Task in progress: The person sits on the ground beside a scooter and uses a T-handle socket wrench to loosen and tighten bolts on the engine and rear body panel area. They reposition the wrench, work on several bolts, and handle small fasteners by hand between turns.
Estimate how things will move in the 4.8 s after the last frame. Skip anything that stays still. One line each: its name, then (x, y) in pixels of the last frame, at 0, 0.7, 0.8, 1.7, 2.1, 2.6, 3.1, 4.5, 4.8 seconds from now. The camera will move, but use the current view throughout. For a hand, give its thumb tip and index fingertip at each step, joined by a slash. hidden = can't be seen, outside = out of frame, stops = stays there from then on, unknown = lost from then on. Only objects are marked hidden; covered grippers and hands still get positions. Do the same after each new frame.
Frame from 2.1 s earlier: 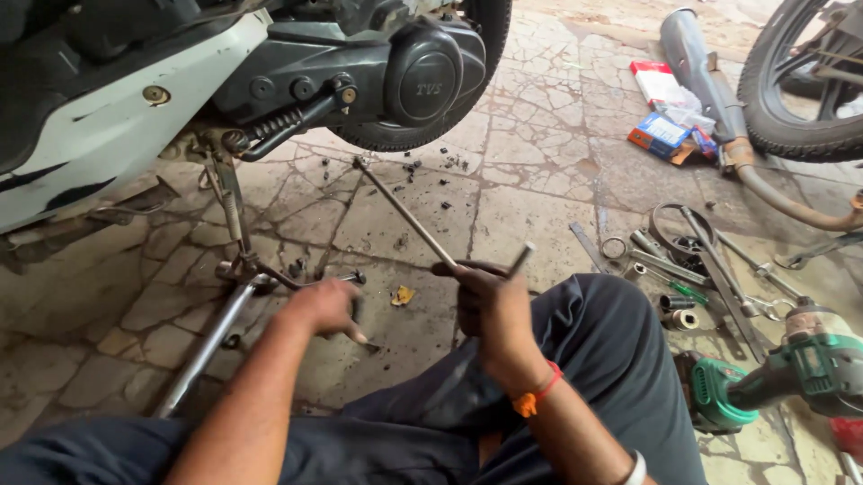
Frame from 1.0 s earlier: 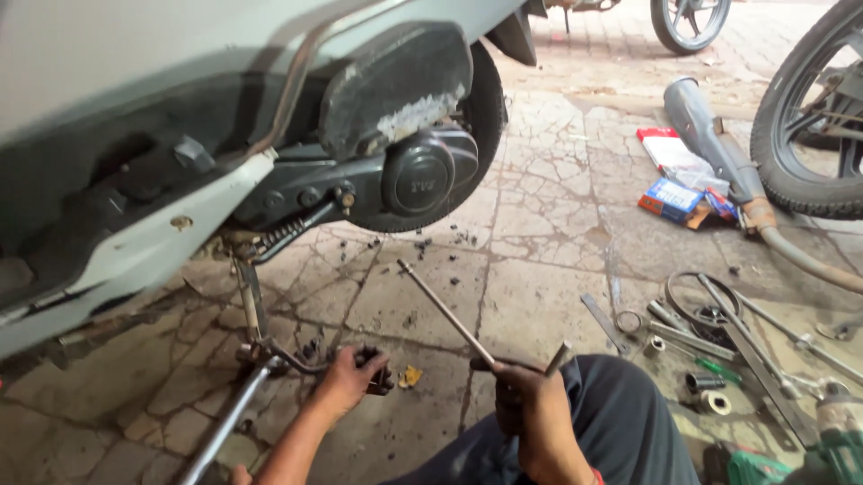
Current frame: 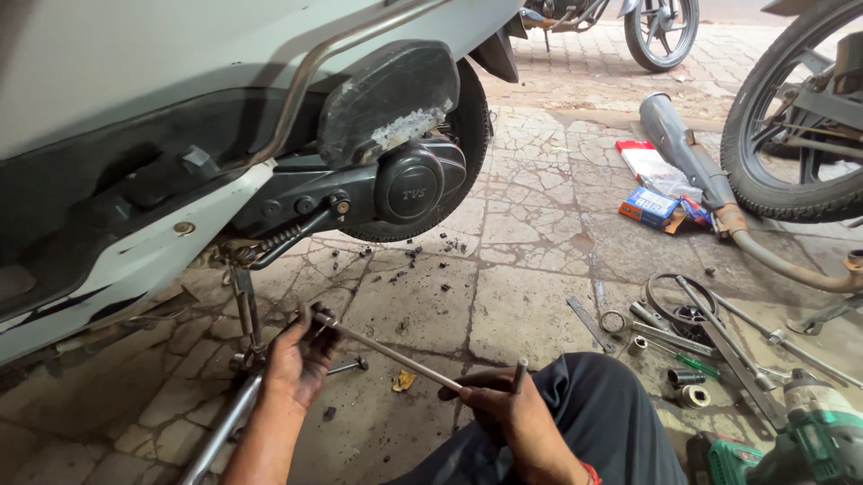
steel T-handle socket wrench: (421, 369) (423, 358) (424, 354) (379, 229) (382, 204) (383, 191) (393, 217) (402, 213) (401, 210)
small metal bolt: (321, 318) (332, 300) (338, 287) hidden hidden hidden hidden hidden hidden
left hand: (303, 308)/(321, 312) (321, 289)/(341, 293) (324, 282)/(345, 276) (327, 153)/(334, 159) (324, 142)/(330, 144) (326, 152)/(334, 151) (377, 186)/(402, 195) (370, 181)/(382, 177) (365, 176)/(376, 170)
right hand: (465, 391)/(449, 397) (477, 401)/(471, 391) (468, 398)/(467, 385) (369, 253)/(372, 247) (379, 238)/(377, 228) (396, 225)/(395, 212) (400, 226)/(368, 239) (430, 277)/(443, 214) (427, 271)/(440, 216)

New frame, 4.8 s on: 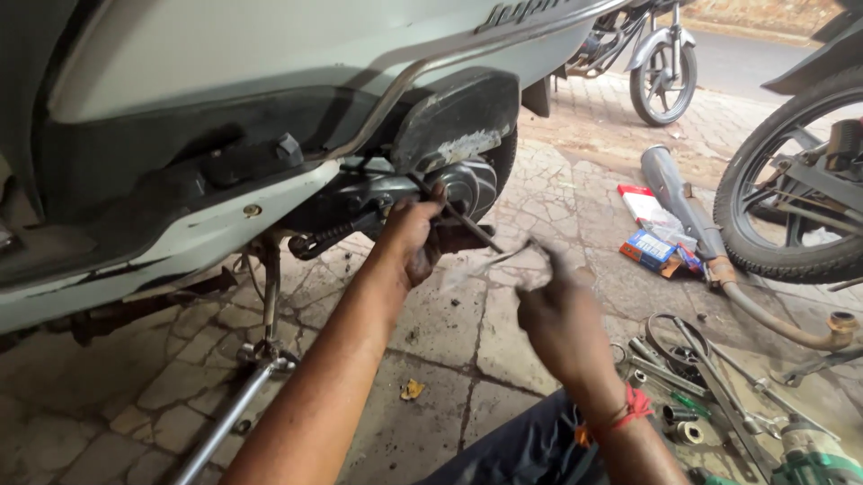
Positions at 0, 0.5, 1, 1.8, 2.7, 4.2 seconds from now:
left hand: (443, 194)/(451, 190) (431, 181)/(449, 180) (435, 190)/(451, 188) (426, 178)/(439, 183) (430, 168)/(436, 169) (431, 170)/(441, 177)
right hand: (507, 298)/(522, 244) (485, 310)/(495, 249) (491, 309)/(496, 269) (470, 306)/(488, 262) (493, 291)/(507, 253) (514, 201)/(484, 240)

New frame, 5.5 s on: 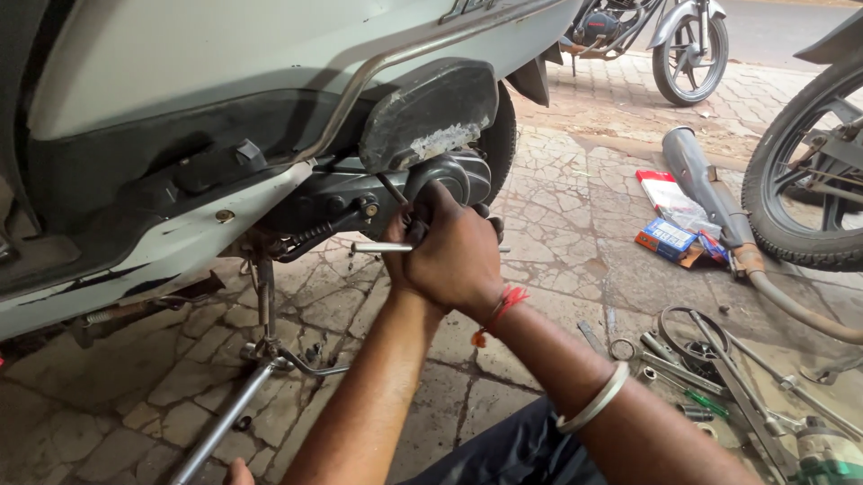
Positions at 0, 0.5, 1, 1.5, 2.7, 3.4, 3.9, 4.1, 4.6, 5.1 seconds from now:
steel T-handle socket wrench: (405, 210) (511, 216) (524, 211) (515, 192) (553, 203) (551, 185) (552, 182) (555, 188) (507, 252) (486, 253)
left hand: (410, 203)/(435, 208) (499, 195)/(512, 200) (512, 189)/(520, 197) (525, 198)/(564, 196) (535, 181)/(537, 188) (524, 174)/(533, 184) (563, 190)/(580, 207) (567, 192)/(583, 206) (485, 231)/(493, 240) (470, 231)/(474, 232)
right hand: (406, 234)/(418, 208) (546, 261)/(534, 220) (556, 252)/(548, 222) (524, 204)/(526, 217) (574, 228)/(569, 206) (570, 211)/(563, 194) (580, 202)/(588, 198) (584, 204)/(593, 200) (547, 283)/(553, 263) (514, 301)/(521, 269)

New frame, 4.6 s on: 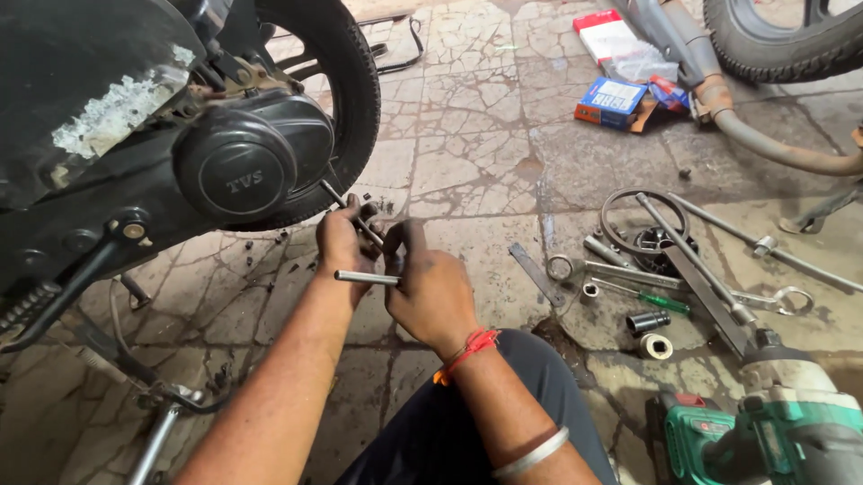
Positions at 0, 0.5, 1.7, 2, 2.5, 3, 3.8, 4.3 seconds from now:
steel T-handle socket wrench: (364, 229) (338, 238) (319, 291) (266, 310) (259, 318) (244, 317) (128, 421) (95, 409)
left hand: (354, 199)/(366, 208) (331, 207)/(335, 208) (303, 264)/(327, 256) (251, 281)/(280, 273) (233, 280)/(263, 275) (236, 322)/(308, 337) (105, 367)/(124, 356) (81, 341)/(86, 335)
right hand: (398, 268)/(399, 239) (367, 301)/(367, 255) (342, 336)/(352, 300) (284, 381)/(290, 334) (279, 384)/(268, 348) (266, 360)/(282, 327) outside/(145, 472) outside/(99, 462)

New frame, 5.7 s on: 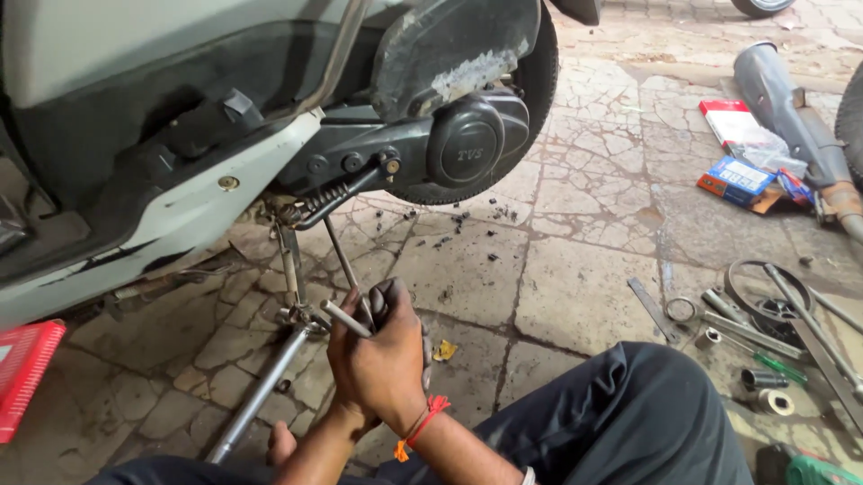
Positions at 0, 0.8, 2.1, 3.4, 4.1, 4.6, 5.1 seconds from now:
steel T-handle socket wrench: (348, 272) (411, 279) (346, 207) (335, 187) (344, 186) (366, 215) (360, 246)
left hand: (356, 314)/(358, 291) (407, 239)/(419, 260) (323, 164)/(335, 191) (299, 170)/(311, 192) (364, 190)/(388, 243) (348, 222)/(330, 223) (269, 245)/(302, 231)
right hand: (343, 300)/(371, 316) (395, 359)/(409, 332) (345, 291)/(365, 239) (346, 228)/(358, 215) (365, 219)/(351, 225) (394, 221)/(361, 224) (393, 331)/(420, 337)

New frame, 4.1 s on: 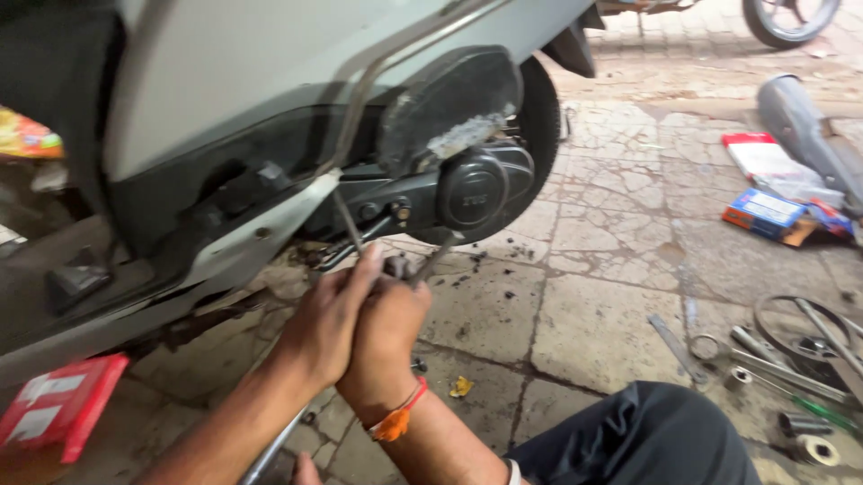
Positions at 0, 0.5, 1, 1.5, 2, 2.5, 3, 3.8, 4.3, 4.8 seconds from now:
steel T-handle socket wrench: (359, 244) (379, 267) (376, 294) (341, 269) (354, 244) (372, 253) (363, 258) (353, 254) (349, 259) (358, 282)
left hand: (371, 250)/(396, 294) (356, 279)/(345, 277) (296, 293)/(326, 280) (299, 265)/(327, 247) (439, 247)/(423, 242) (372, 307)/(387, 344) (361, 306)/(370, 364) (365, 248)/(358, 260) (290, 251)/(288, 258) (349, 335)/(348, 370)
right hand: (378, 271)/(366, 277) (405, 273)/(374, 276) (398, 376)/(421, 382) (331, 306)/(348, 256) (411, 251)/(387, 255) (362, 268)/(372, 254) (404, 292)/(381, 269) (353, 282)/(353, 292) (358, 272)/(351, 275) (329, 338)/(322, 253)

